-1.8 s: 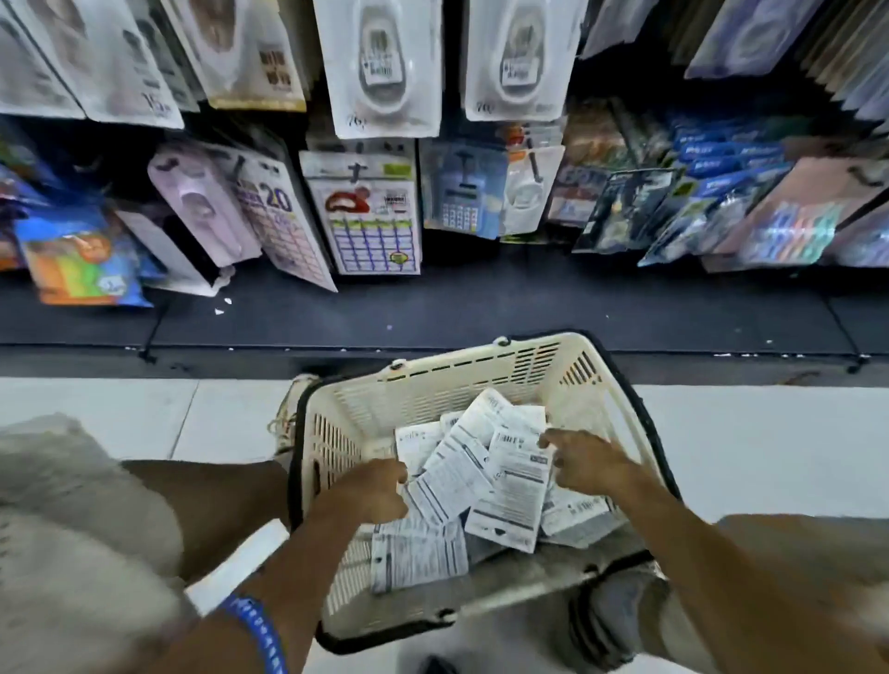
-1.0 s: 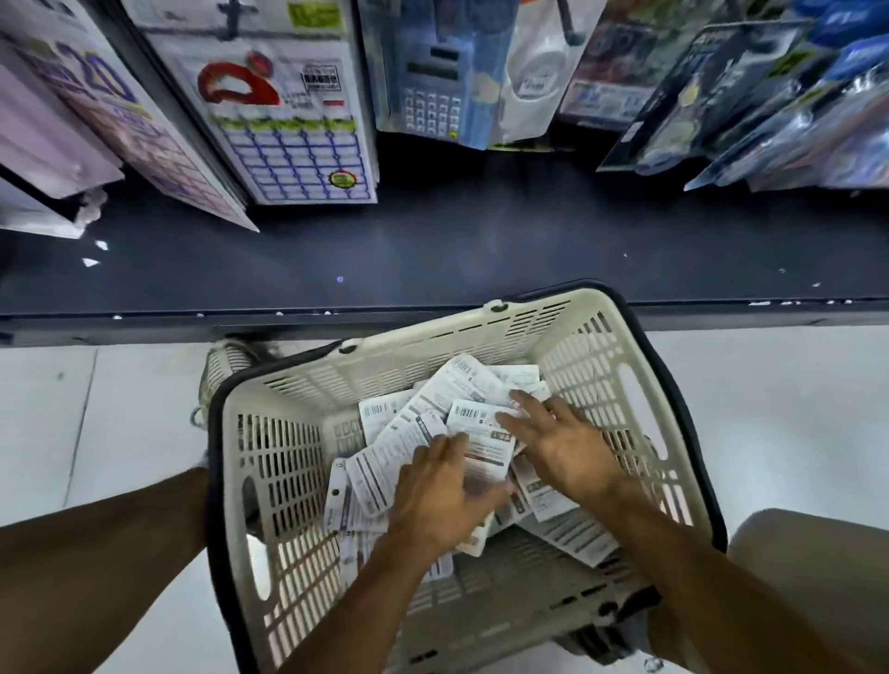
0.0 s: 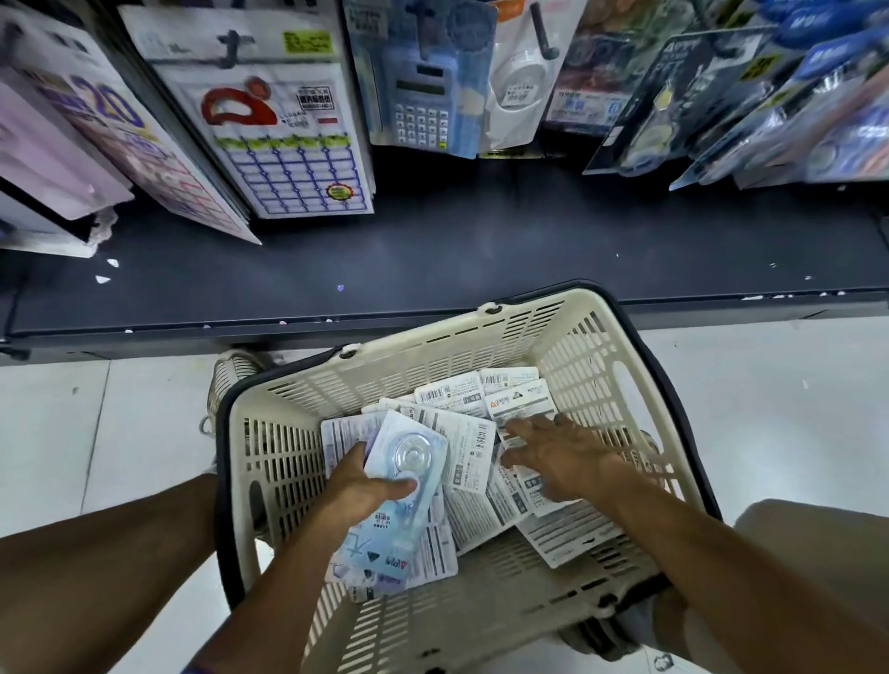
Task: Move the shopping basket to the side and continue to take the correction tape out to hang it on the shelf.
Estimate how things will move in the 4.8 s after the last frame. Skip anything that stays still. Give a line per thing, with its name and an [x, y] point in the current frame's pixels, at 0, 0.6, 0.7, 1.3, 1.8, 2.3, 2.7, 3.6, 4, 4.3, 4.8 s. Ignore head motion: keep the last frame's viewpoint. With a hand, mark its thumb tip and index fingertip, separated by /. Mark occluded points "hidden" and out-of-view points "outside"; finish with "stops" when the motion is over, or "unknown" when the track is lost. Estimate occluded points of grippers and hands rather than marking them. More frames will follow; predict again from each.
light blue correction tape pack: [394, 493] [383, 525] [405, 558] [428, 520] hidden hidden hidden hidden hidden hidden hidden
purple correction tape pack: [375, 577] [391, 583] [394, 583] [389, 579] [372, 582] [400, 578] [402, 571] [401, 571] hidden hidden hidden
green correction tape pack: [535, 438] [459, 457] [421, 466] [382, 492] [369, 471] [439, 505] [448, 440] [375, 440] [390, 407] [538, 67] hidden
pink correction tape pack: hidden hidden hidden [465, 443] [413, 507] [386, 496] [407, 489] [417, 483] [435, 485] [600, 301] hidden
peach correction tape pack: [572, 531] [572, 531] [572, 531] [572, 531] [572, 531] [572, 531] [572, 531] [575, 527] [528, 385] hidden hidden
left hand: [416, 485]/[390, 447] [406, 471]/[400, 456] [402, 444]/[409, 453] [407, 475]/[391, 462] [396, 454]/[390, 454] [406, 482]/[392, 463] [427, 476]/[409, 452] [431, 470]/[415, 453] [460, 464]/[440, 424] [572, 320]/[521, 231] unknown
right hand: [538, 476]/[501, 448] [483, 453]/[474, 451] [446, 472]/[438, 472] [490, 436]/[498, 439] [417, 493]/[435, 460] [426, 473]/[420, 483] [431, 503]/[423, 492] [593, 507]/[560, 494] [566, 370]/[577, 392] outside outside

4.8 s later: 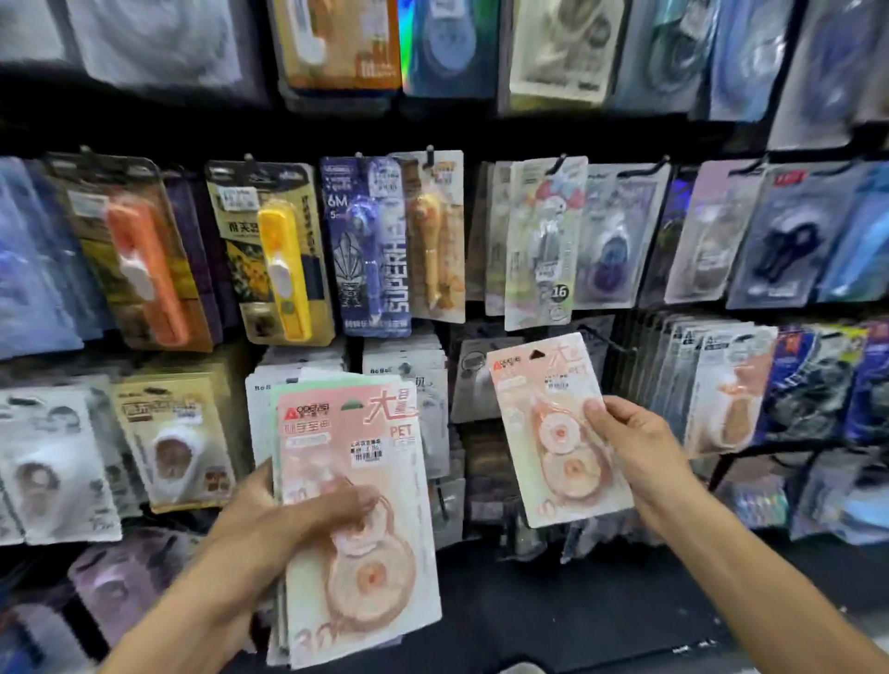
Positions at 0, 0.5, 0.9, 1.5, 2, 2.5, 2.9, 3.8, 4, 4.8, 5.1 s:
light blue correction tape pack: hidden hidden [418, 365] [466, 383] [479, 392] [423, 459] [429, 457] [529, 560] [630, 406] [670, 419] [673, 411]
purple correction tape pack: hidden [477, 625] [474, 614] [478, 596] [474, 605] [463, 590] [450, 586] [459, 489] [431, 529] [429, 497] [427, 499]
green correction tape pack: [326, 381] [369, 455] [412, 531] [435, 479] [447, 492] [529, 412] [667, 420] [598, 419] stops
pink correction tape pack: [357, 523] [468, 491] [468, 473] [659, 436] [640, 409] [605, 375] [605, 375] hidden hidden hidden hidden
peach correction tape pack: [560, 428] [629, 418] [593, 366] [593, 366] [593, 366] hidden hidden hidden hidden hidden hidden
left hand: [383, 534]/[366, 469] [482, 507]/[455, 455] [466, 478]/[457, 441] [447, 461]/[438, 429] [458, 467]/[448, 438] [448, 478]/[428, 433] [445, 474]/[432, 439] [499, 535]/[483, 502] [467, 493]/[457, 465] [440, 454]/[428, 425] [439, 452]/[428, 427]
right hand: [590, 404]/[578, 410] [655, 392]/[681, 387] [505, 483]/[508, 459] [691, 422]/[698, 416] [661, 430]/[676, 412] [562, 452]/[568, 443] [707, 430]/[710, 425] [595, 547]/[617, 504] [689, 448]/[693, 423] [701, 436]/[710, 458] [702, 437]/[704, 467]

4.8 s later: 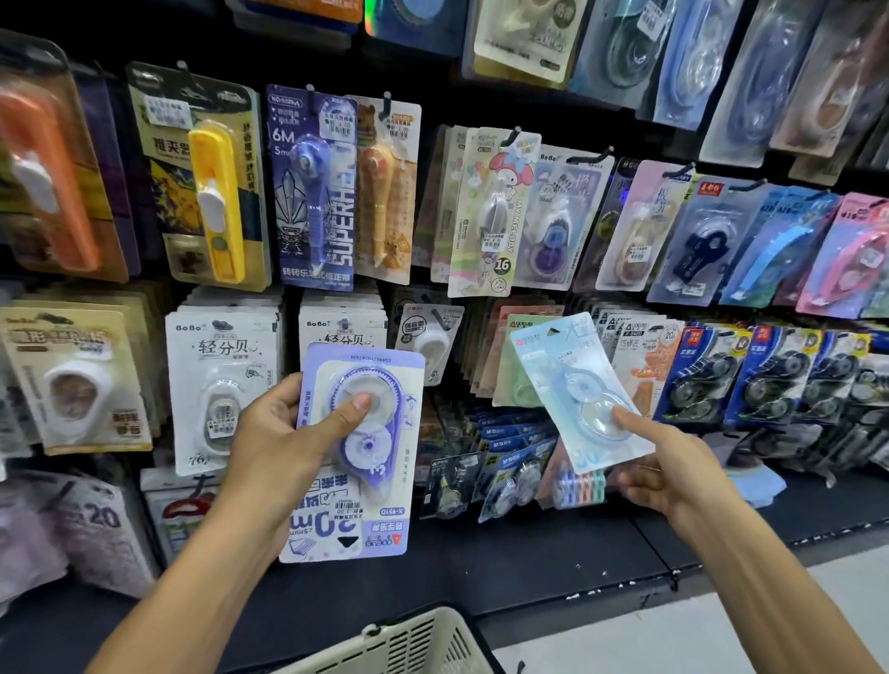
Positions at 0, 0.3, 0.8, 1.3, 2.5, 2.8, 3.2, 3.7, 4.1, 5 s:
light blue correction tape pack: [583, 392] [587, 386] [568, 389] [547, 380] [507, 370] [507, 370] hidden hidden hidden hidden
purple correction tape pack: [356, 453] [354, 455] [360, 465] [392, 454] [567, 388] [526, 355] stops
left hand: [368, 404]/[359, 377] [367, 402]/[359, 379] [383, 411]/[373, 388] [372, 411]/[353, 393] [381, 436]/[379, 415] [385, 435]/[382, 406] [353, 453]/[356, 377] [359, 494]/[364, 424] outside outside
right hand: [607, 408]/[612, 428] [608, 409]/[607, 436] [580, 422]/[583, 433] [568, 434]/[568, 460] [591, 393]/[582, 408] [589, 420]/[611, 415] [521, 404]/[513, 352] [521, 416]/[516, 371] outside outside

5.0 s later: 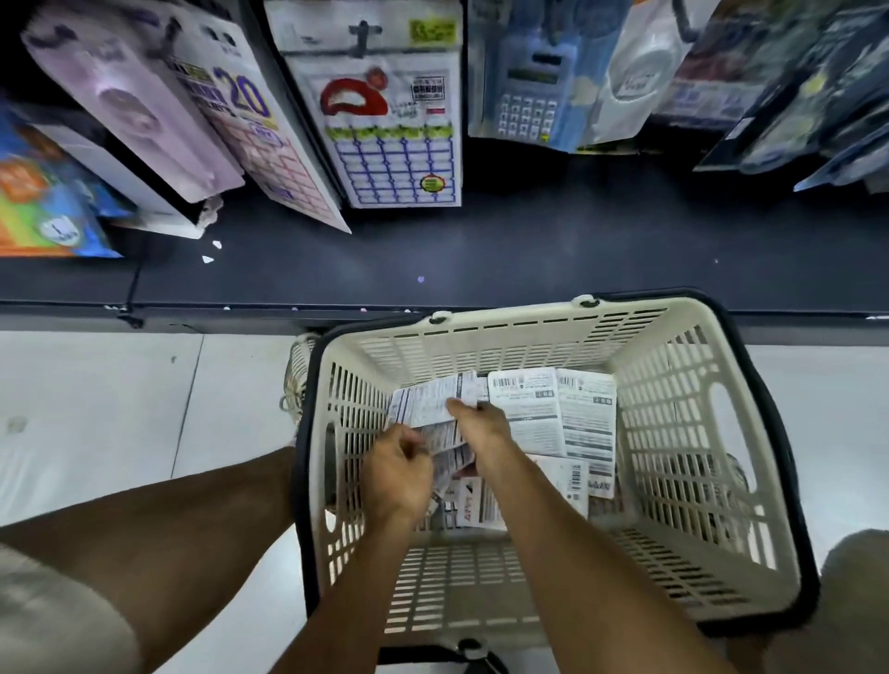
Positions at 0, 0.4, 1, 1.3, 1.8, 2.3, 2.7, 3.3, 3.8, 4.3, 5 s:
white correction tape pack: [433, 402] [461, 404] [833, 320] hidden hidden hidden hidden hidden hidden hidden hidden
white correction tape pack: hidden hidden hidden hidden hidden [565, 174] [514, 144] [519, 139] [542, 111] [546, 115] outside
left hand: [419, 452]/[427, 445] [421, 445]/[431, 440] [715, 262]/[719, 309] unknown
right hand: [444, 402]/[454, 419] [493, 409]/[500, 395] [719, 447]/[689, 430] unknown

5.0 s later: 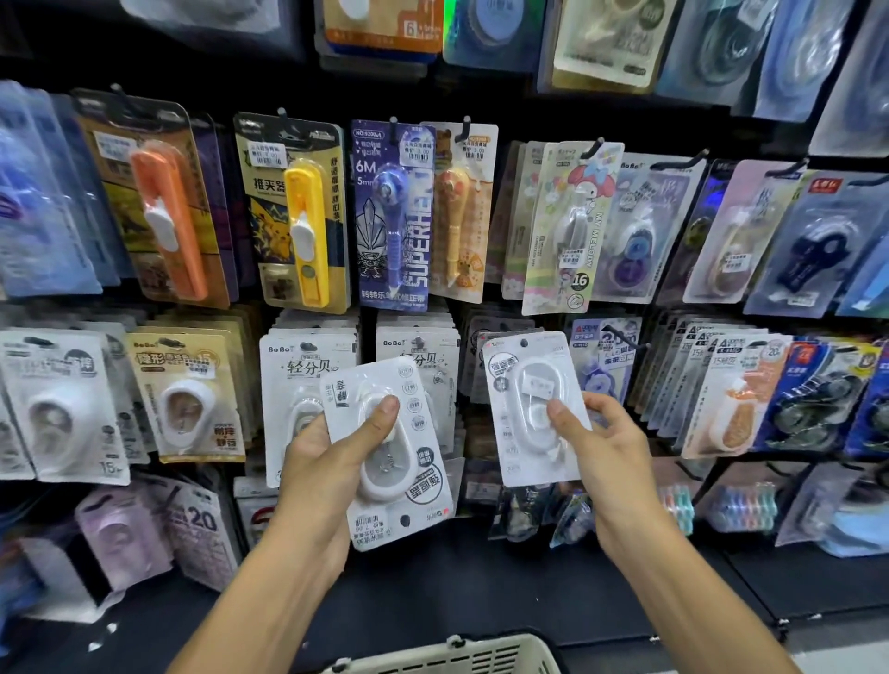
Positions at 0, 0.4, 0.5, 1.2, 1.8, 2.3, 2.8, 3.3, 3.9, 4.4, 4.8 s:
white correction tape pack: [538, 407] [511, 381] [511, 381] hidden hidden hidden hidden hidden hidden hidden hidden
white correction tape pack: [388, 452] [386, 447] [398, 442] [498, 408] [509, 376] stops
pink correction tape pack: hidden hidden hidden hidden hidden hidden hidden hidden outside outside [442, 630]
left hand: [396, 410]/[392, 395] [372, 400]/[379, 389] [380, 400]/[390, 386] [451, 468]/[456, 447] [384, 453]/[368, 388] [397, 525]/[403, 485] outside outside outside outside outside
right hand: [547, 399]/[557, 399] [521, 429]/[548, 413] [467, 458]/[474, 435] [505, 405]/[502, 388] [520, 430]/[502, 395] [520, 498]/[506, 484] outside outside outside outside outside

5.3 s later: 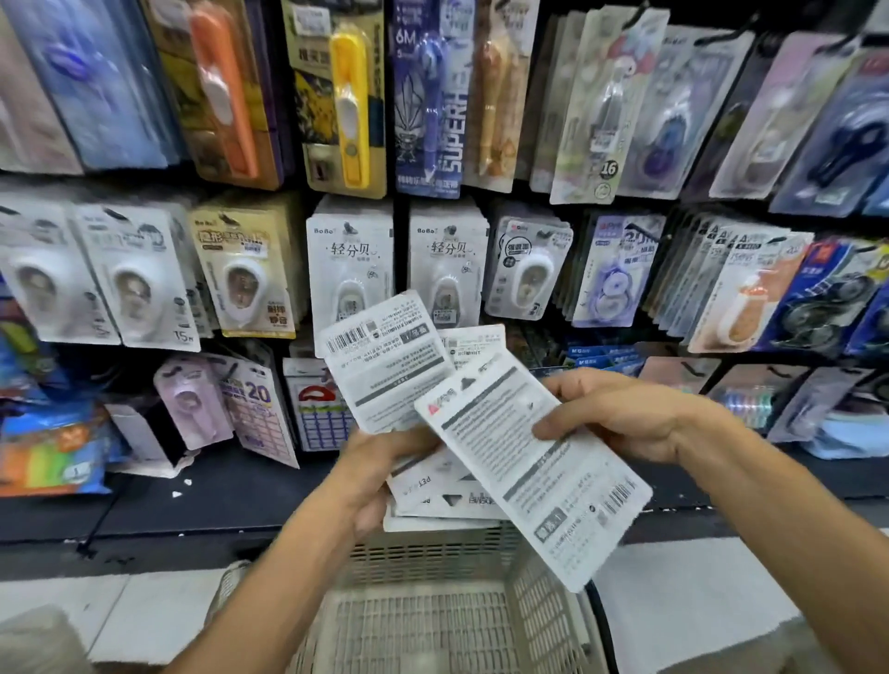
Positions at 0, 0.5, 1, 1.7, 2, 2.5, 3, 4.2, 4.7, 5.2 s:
purple correction tape pack: [533, 467] [554, 230] [615, 272] [676, 222] [676, 222] [676, 222] [676, 222] [676, 222] hidden hidden
pink correction tape pack: [472, 345] [504, 336] [561, 327] [592, 309] [607, 297] [605, 295] [558, 334] [665, 248] stops
light blue 30m correction tape pack: [393, 382] [439, 322] [472, 316] [496, 309] [514, 309] [464, 320] [438, 289] [495, 304] [586, 352] [697, 298]
white-backed correction tape pack: [431, 523] [446, 453] [491, 441] [501, 430] [506, 413] [493, 412] [462, 416] [488, 404] [488, 310] [483, 323]
left hand: [443, 440]/[437, 410] [475, 370]/[452, 323] [506, 358]/[489, 323] [532, 355]/[509, 313] [514, 356]/[486, 302] [486, 341]/[467, 315] [507, 344]/[489, 318] [506, 351]/[476, 288] [475, 351]/[478, 273] [480, 325]/[482, 287]
right hand: [535, 438]/[508, 426] [501, 314]/[502, 300] [578, 302]/[609, 265] [564, 338]/[552, 335] [596, 325]/[586, 318] [609, 323]/[612, 306] [570, 331]/[556, 302] [685, 308]/[705, 309] [644, 333]/[619, 332] [727, 318]/[727, 324]

